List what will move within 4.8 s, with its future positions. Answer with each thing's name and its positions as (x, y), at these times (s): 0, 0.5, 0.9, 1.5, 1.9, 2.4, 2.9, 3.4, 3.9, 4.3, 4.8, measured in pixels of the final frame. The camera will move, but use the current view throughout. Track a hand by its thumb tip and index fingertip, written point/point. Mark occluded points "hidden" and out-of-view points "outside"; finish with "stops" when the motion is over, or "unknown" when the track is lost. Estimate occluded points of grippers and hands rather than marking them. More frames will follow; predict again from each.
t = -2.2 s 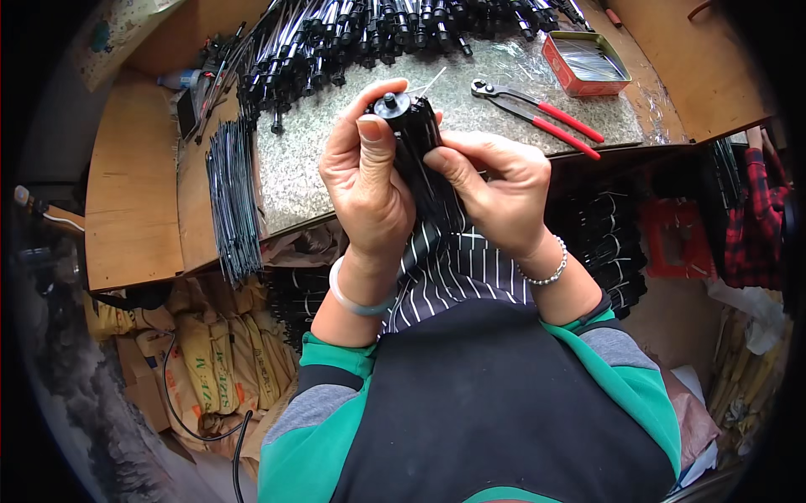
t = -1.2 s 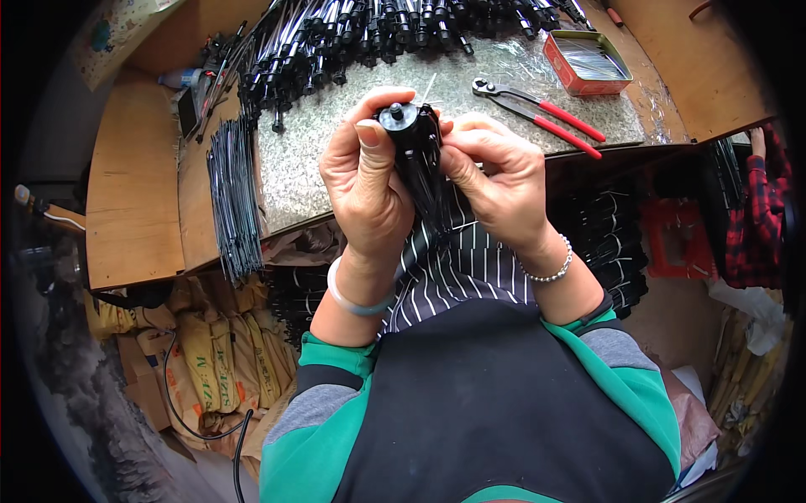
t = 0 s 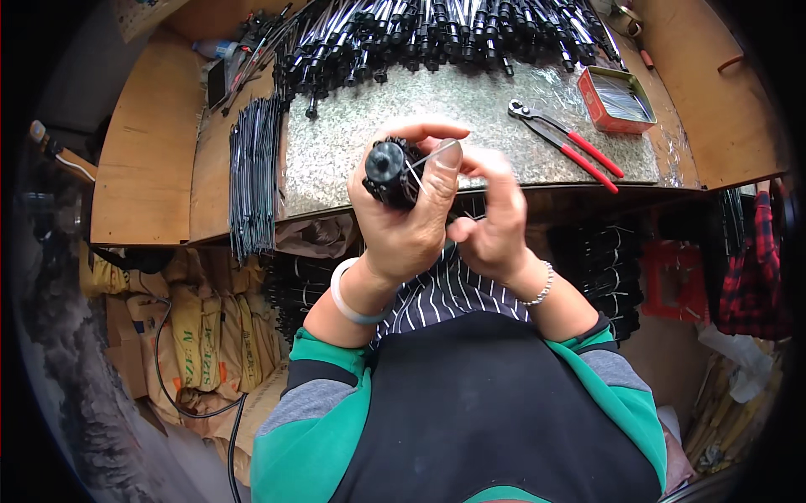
black folding umbrella frame: (398, 180) (406, 186) (366, 162) (372, 153) (374, 177) (374, 172) (375, 179) (383, 176) (374, 180) (268, 182) (584, 60)
red-handled pincers: (564, 140) (564, 140) (557, 121) (497, 171) (493, 233) (489, 207) (483, 220) (481, 192) (514, 139) (527, 132) (560, 139)
left hand: (455, 159)/(444, 129) (449, 155)/(438, 110) (406, 134)/(414, 121) (409, 133)/(413, 111) (420, 152)/(435, 132) (420, 154)/(434, 134) (430, 168)/(437, 140) (428, 158)/(441, 139) (391, 127)/(395, 82) (273, 108)/(283, 79) (488, 221)/(501, 232)
right hand: (433, 234)/(450, 160) (506, 154)/(495, 179) (578, 153)/(589, 149) (537, 231)/(535, 192) (566, 342)/(529, 290) (526, 246)/(523, 178) (527, 300)/(505, 249) (519, 228)/(498, 175) (546, 180)/(548, 139) (533, 165)/(537, 146) (503, 78)/(474, 58)

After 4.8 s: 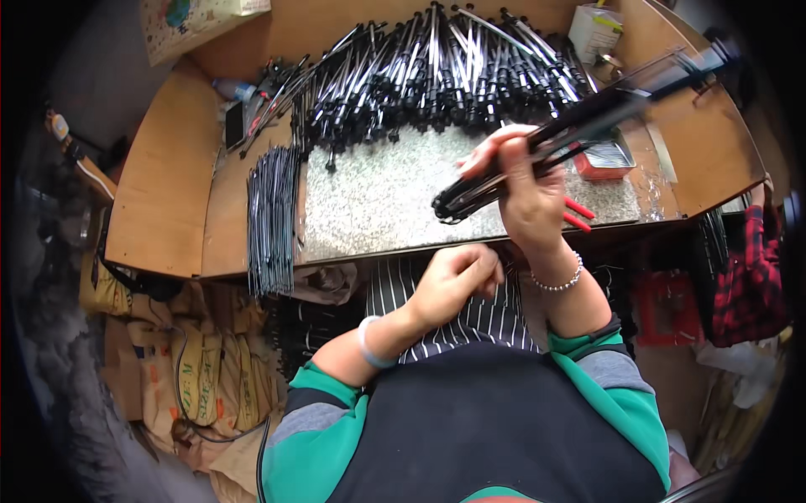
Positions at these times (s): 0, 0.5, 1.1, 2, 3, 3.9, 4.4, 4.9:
black folding umbrella frame: (573, 132) (458, 118) (460, 121) (466, 116) (443, 130) (449, 137) (449, 140) (446, 131)
left hand: (495, 266)/(504, 275) (478, 160)/(436, 106) (482, 144)/(460, 85) (494, 123)/(470, 60) (457, 150)/(441, 107) (459, 160)/(443, 109) (468, 165)/(441, 114) (466, 146)/(434, 110)
right hand: (510, 150)/(489, 131) (440, 208)/(453, 148) (471, 193)/(491, 126) (476, 169)/(485, 140) (477, 191)/(485, 173) (477, 195)/(480, 163) (468, 197)/(478, 154) (469, 188)/(473, 159)

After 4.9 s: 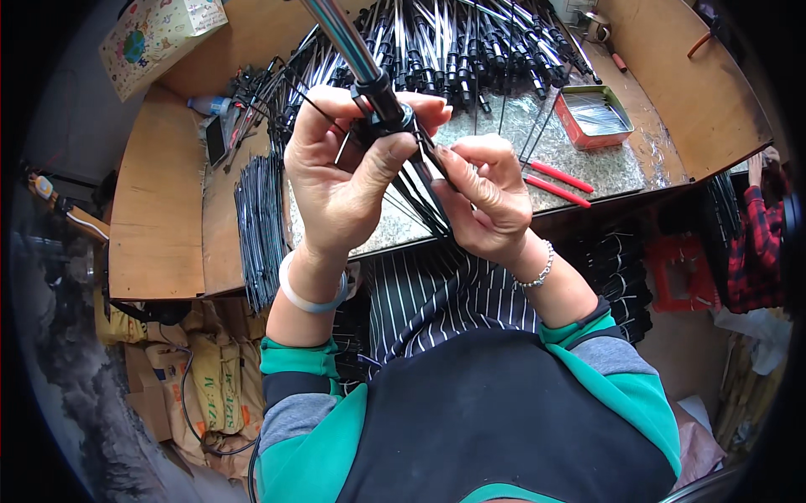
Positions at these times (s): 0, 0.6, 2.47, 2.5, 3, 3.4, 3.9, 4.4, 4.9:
black folding umbrella frame: (395, 128) (409, 130) (440, 128) (441, 127) (452, 126) (449, 129) (445, 121) stops
right hand: (441, 182)/(433, 153) (440, 171)/(441, 132) (452, 157)/(433, 99) (455, 159)/(430, 102) (458, 155)/(434, 115) (453, 159)/(434, 107) (471, 170)/(461, 143) (452, 174)/(444, 145) (453, 175)/(448, 150)

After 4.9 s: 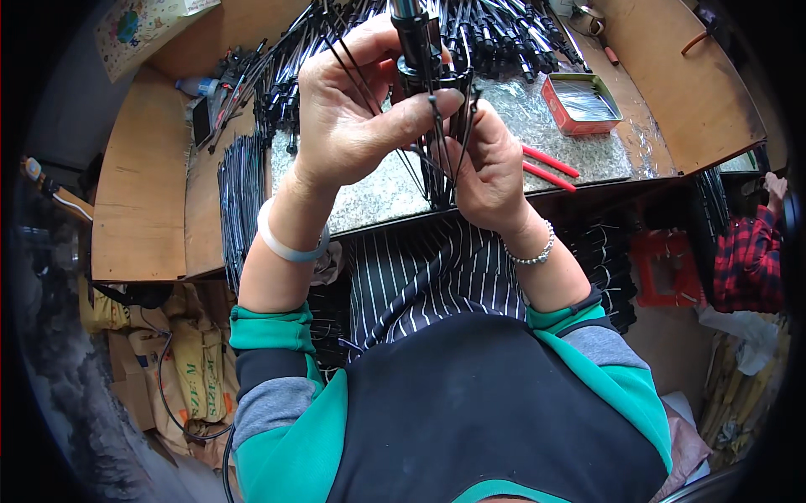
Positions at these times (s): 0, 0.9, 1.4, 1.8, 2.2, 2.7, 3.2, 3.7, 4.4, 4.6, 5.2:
black folding umbrella frame: (426, 91) (425, 87) (431, 80) (433, 83) (435, 82) (418, 89) (397, 86) (384, 86) (366, 219) (368, 232) (340, 212)
left hand: (454, 116)/(443, 50) (426, 90)/(419, 36) (414, 82)/(396, 23) (427, 78)/(418, 21) (428, 87)/(420, 28) (372, 81)/(405, 17) (429, 89)/(400, 25) (421, 89)/(374, 23) (434, 226)/(438, 198) (427, 211)/(437, 180) (381, 196)/(381, 161)
right hand: (435, 144)/(430, 121) (431, 142)/(432, 123) (425, 140)/(444, 111) (438, 146)/(448, 118) (433, 142)/(441, 122) (426, 140)/(434, 118) (416, 145)/(431, 123) (411, 147)/(429, 126) (423, 280)/(416, 242) (423, 279)/(450, 173) (442, 211)/(448, 232)

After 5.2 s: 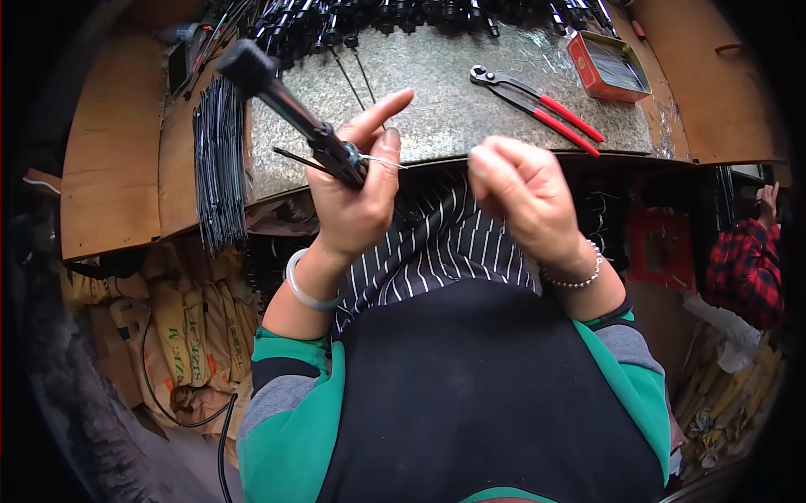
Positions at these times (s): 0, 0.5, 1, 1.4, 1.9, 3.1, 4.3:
black folding umbrella frame: (338, 153) (335, 137) (342, 132) (341, 134) (341, 131) (346, 139) (345, 149)
red-handled pincers: (535, 107) (520, 103) (469, 157) (469, 162) (472, 163) (483, 167) (476, 177)
left hand: (391, 135)/(393, 94) (391, 129)/(409, 100) (392, 127)/(400, 100) (396, 126)/(401, 100) (399, 124)/(402, 99) (397, 130)/(405, 107) (414, 150)/(420, 118)
right hand: (470, 160)/(473, 186) (549, 155)/(550, 147) (516, 216)/(523, 188) (517, 226)/(522, 191) (512, 222)/(517, 186) (516, 233)/(523, 193) (513, 207)/(503, 168)

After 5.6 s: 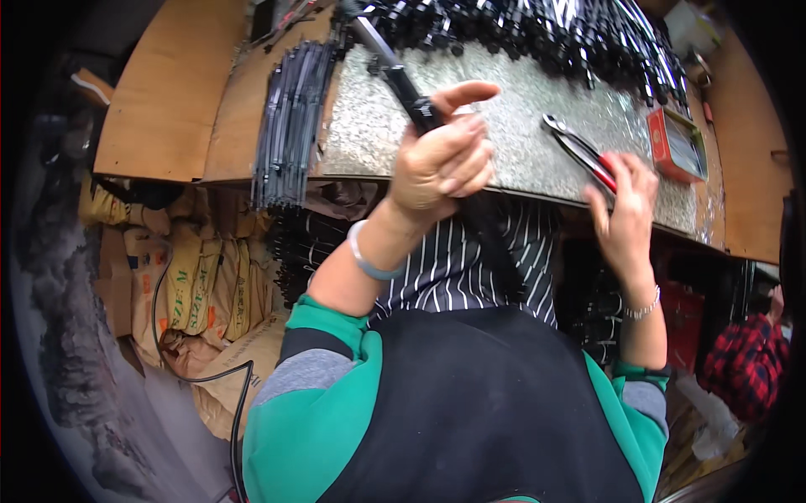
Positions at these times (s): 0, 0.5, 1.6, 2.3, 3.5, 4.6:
black folding umbrella frame: (435, 132) (732, 187) (727, 203) stops
red-handled pincers: (586, 156) (602, 163) (640, 167) (641, 168) (657, 196) (657, 196)
bunch of black umbrella ribs: hidden hidden (283, 91) (243, 48) (566, 118) (524, 217)
left hand: (470, 123)/(498, 86) (273, 83)/(256, 87) (287, 97)/(270, 92) (248, 55)/(237, 59) (503, 232)/(508, 248) (504, 270)/(494, 304)
right hand: (594, 186)/(612, 153) (716, 233)/(732, 224) (655, 197)/(667, 183) (656, 198)/(669, 182) (578, 37)/(565, 39) (538, 246)/(528, 256)

